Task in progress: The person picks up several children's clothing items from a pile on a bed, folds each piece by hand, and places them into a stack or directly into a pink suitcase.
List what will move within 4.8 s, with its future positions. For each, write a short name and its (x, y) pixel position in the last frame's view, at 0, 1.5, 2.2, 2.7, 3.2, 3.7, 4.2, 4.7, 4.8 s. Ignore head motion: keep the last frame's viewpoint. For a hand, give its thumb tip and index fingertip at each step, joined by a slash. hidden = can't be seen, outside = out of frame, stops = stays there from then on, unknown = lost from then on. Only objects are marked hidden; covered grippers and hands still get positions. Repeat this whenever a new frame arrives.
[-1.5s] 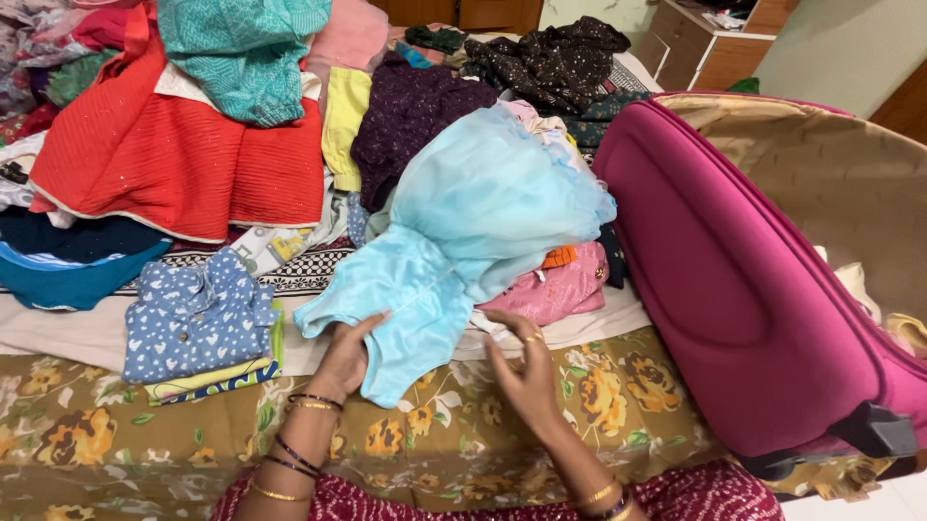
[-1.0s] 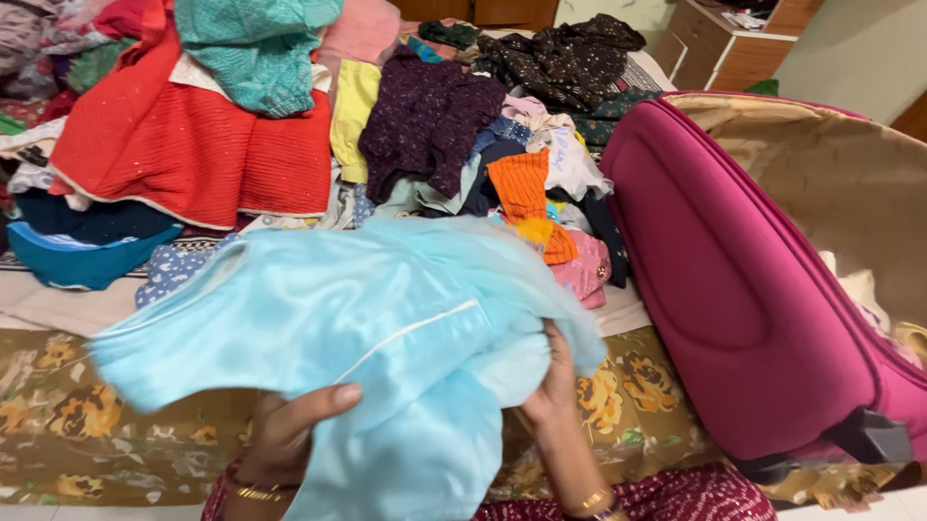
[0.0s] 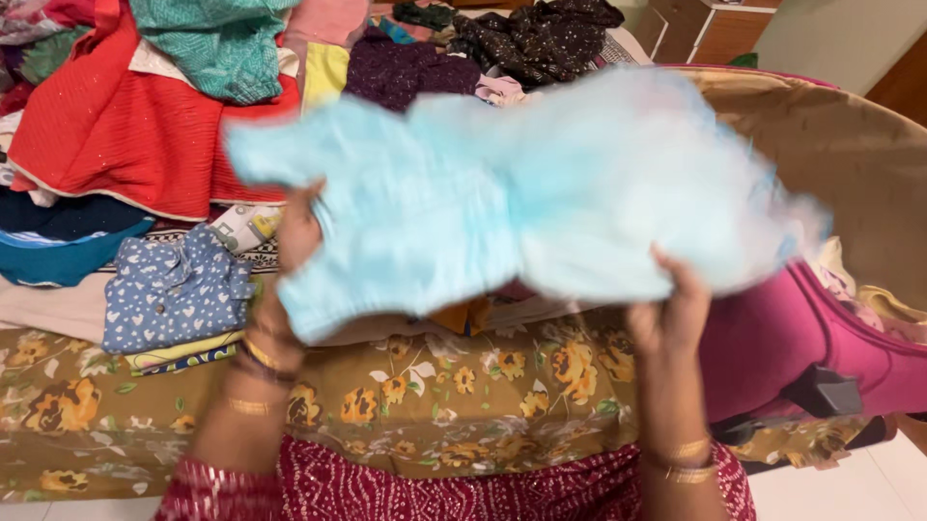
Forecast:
light blue satin and tulle dress: (521, 203) (482, 319) (472, 300) (464, 296) (487, 302) (493, 307) (473, 312) (467, 318) (469, 318)
left hand: (327, 195)/(360, 178) (345, 394)/(306, 371) (422, 384)/(426, 370) (420, 308)/(394, 292) (460, 289)/(482, 266) (477, 318)/(507, 304) (418, 334)/(409, 281) (355, 377)/(380, 351) (352, 388)/(384, 358)
right hand: (660, 253)/(664, 214) (564, 390)/(581, 381) (553, 293)/(598, 283) (512, 300)/(536, 276) (469, 317)/(506, 278) (581, 305)/(614, 291) (496, 308)/(502, 273) stops

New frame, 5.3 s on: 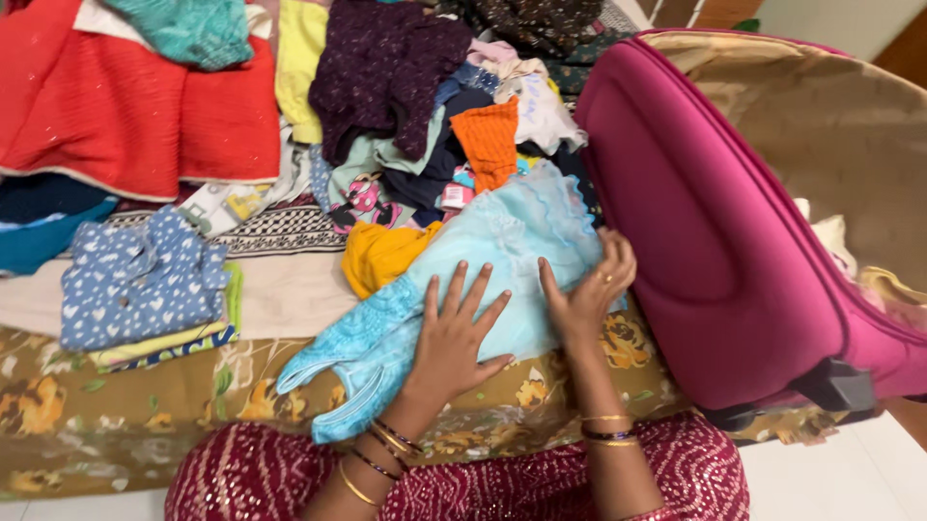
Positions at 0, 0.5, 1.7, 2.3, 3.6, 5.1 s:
light blue satin and tulle dress: (471, 282) (466, 294) (434, 307) (428, 312) (365, 338) (432, 437)
left hand: (512, 359)/(512, 294) (513, 366)/(503, 304) (436, 365)/(452, 312) (442, 354)/(485, 330) (345, 365)/(363, 348) (401, 419)/(388, 371)
right hand: (544, 264)/(599, 237) (539, 291)/(567, 253) (463, 396)/(454, 341) (540, 269)/(535, 262) (423, 330)/(443, 306) (479, 399)/(484, 373)

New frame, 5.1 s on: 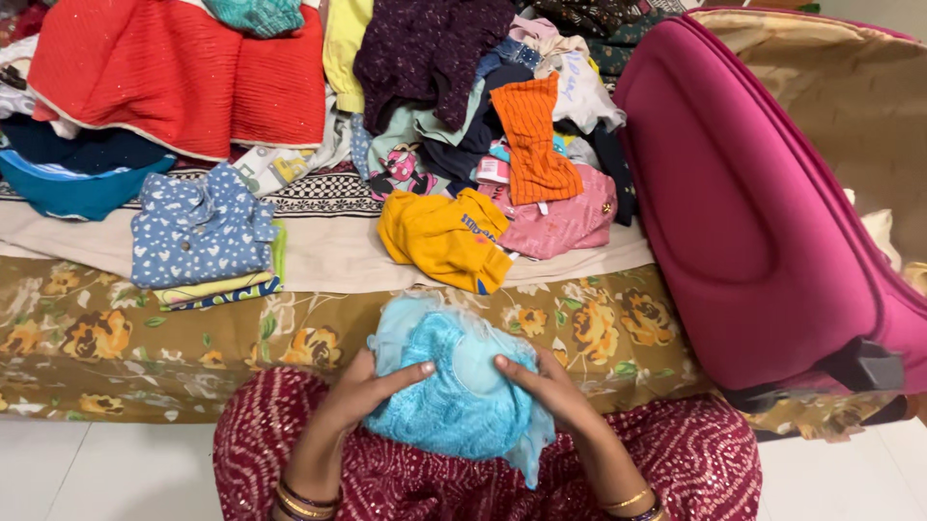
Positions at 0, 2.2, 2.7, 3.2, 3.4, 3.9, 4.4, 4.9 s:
light blue satin and tulle dress: (456, 384) (764, 131) (795, 125) stops
yellow shorts with blue drawstring: (443, 239) (443, 239) (443, 239) (443, 239) (443, 239) (441, 241) (412, 350) (501, 353)
right hand: (500, 361)/(506, 341) (722, 179)/(731, 178) (760, 133)/(780, 137) unknown

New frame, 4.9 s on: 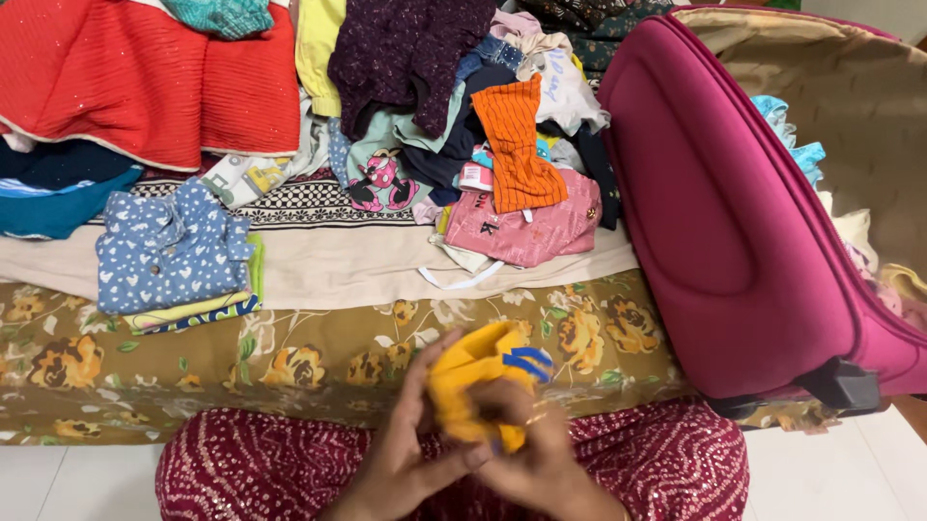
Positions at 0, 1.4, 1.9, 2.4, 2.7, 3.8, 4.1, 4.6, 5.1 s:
yellow shorts with blue drawstring: (481, 379) (477, 387) (466, 383) (521, 372) (544, 349) (480, 319) (479, 317) (492, 318) (516, 307)
left hand: (466, 428)/(452, 359) (435, 358)/(434, 329) (492, 331)/(490, 331) (513, 363)/(524, 299) (522, 349)/(545, 278) (404, 343)/(403, 350) (409, 350)/(407, 337) (410, 352)/(404, 336) (473, 326)/(465, 303)
right hand: (480, 422)/(495, 387) (550, 341)/(563, 338) (490, 419)/(508, 352) (567, 359)/(570, 358) (547, 377)/(526, 356) (556, 294)/(580, 289) (562, 272)/(580, 278) (431, 369)/(444, 309) (537, 310)/(486, 295)

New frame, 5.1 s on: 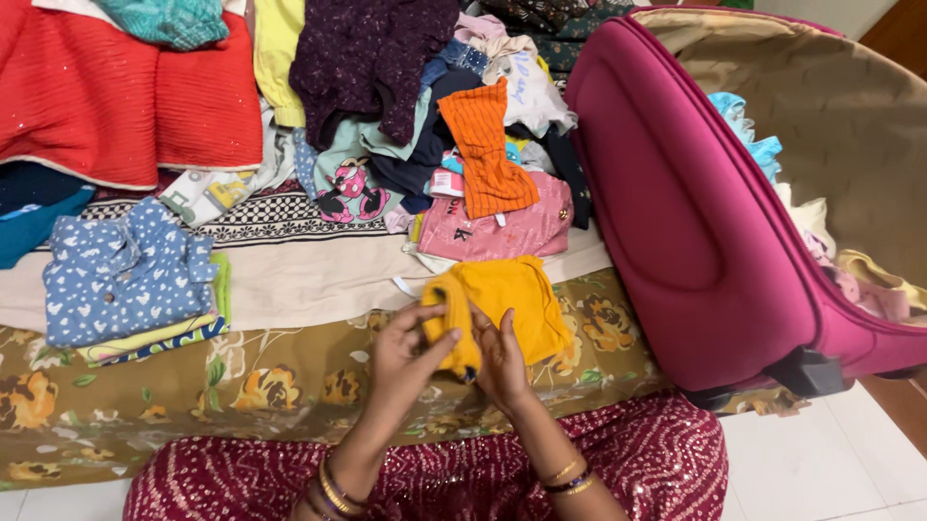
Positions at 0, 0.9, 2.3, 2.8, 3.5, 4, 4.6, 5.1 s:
yellow shorts with blue drawstring: (495, 311) (499, 311) (862, 199) (825, 218) stops
orange striped shorts: (484, 149) (484, 149) (484, 149) (484, 149) (484, 149) (484, 156) (509, 364) (447, 379)
left hand: (453, 333)/(444, 310) (505, 357)/(508, 315) (498, 356)/(496, 297) (500, 354)/(493, 291) (496, 356)/(482, 294) (465, 329)/(458, 294) (426, 345)/(423, 332) (382, 367)/(398, 335)
right hand: (517, 312)/(465, 299) (512, 320)/(566, 288) (846, 171)/(829, 151) (798, 189)/(780, 181) (597, 316)/(590, 297) (472, 225)/(472, 212) (568, 331)/(564, 317) (566, 344)/(566, 331)

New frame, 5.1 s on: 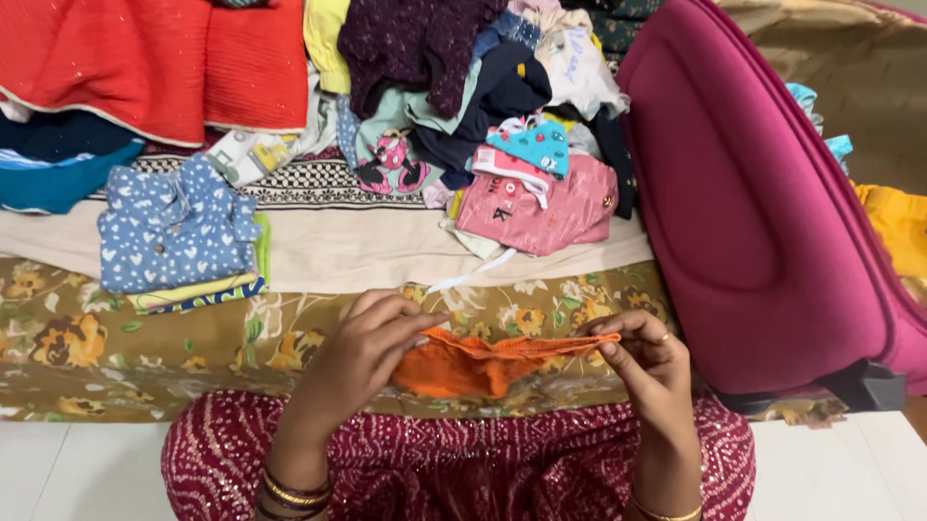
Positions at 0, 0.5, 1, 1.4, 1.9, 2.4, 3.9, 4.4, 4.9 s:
orange striped shorts: (485, 362) (495, 425) (484, 409) (493, 371) (428, 281) (178, 230) (166, 233) stops
pink garment with printed letters: (539, 207) (539, 207) (539, 207) (539, 207) (539, 207) (539, 207) (549, 218) (573, 173) (558, 188)
left hand: (421, 345)/(438, 315) (468, 361)/(483, 350) (496, 391)/(507, 382) (468, 399)/(482, 363) (401, 311)/(402, 268) (228, 259)/(140, 260) (404, 310)/(390, 286) stops
right hand: (604, 339)/(605, 326) (576, 411)/(568, 412) (525, 367)/(523, 355) (520, 342)/(516, 330) (501, 329)/(503, 315) (489, 333)/(491, 319) (481, 262)/(469, 205) (520, 167)/(498, 142) (542, 215)/(532, 196)

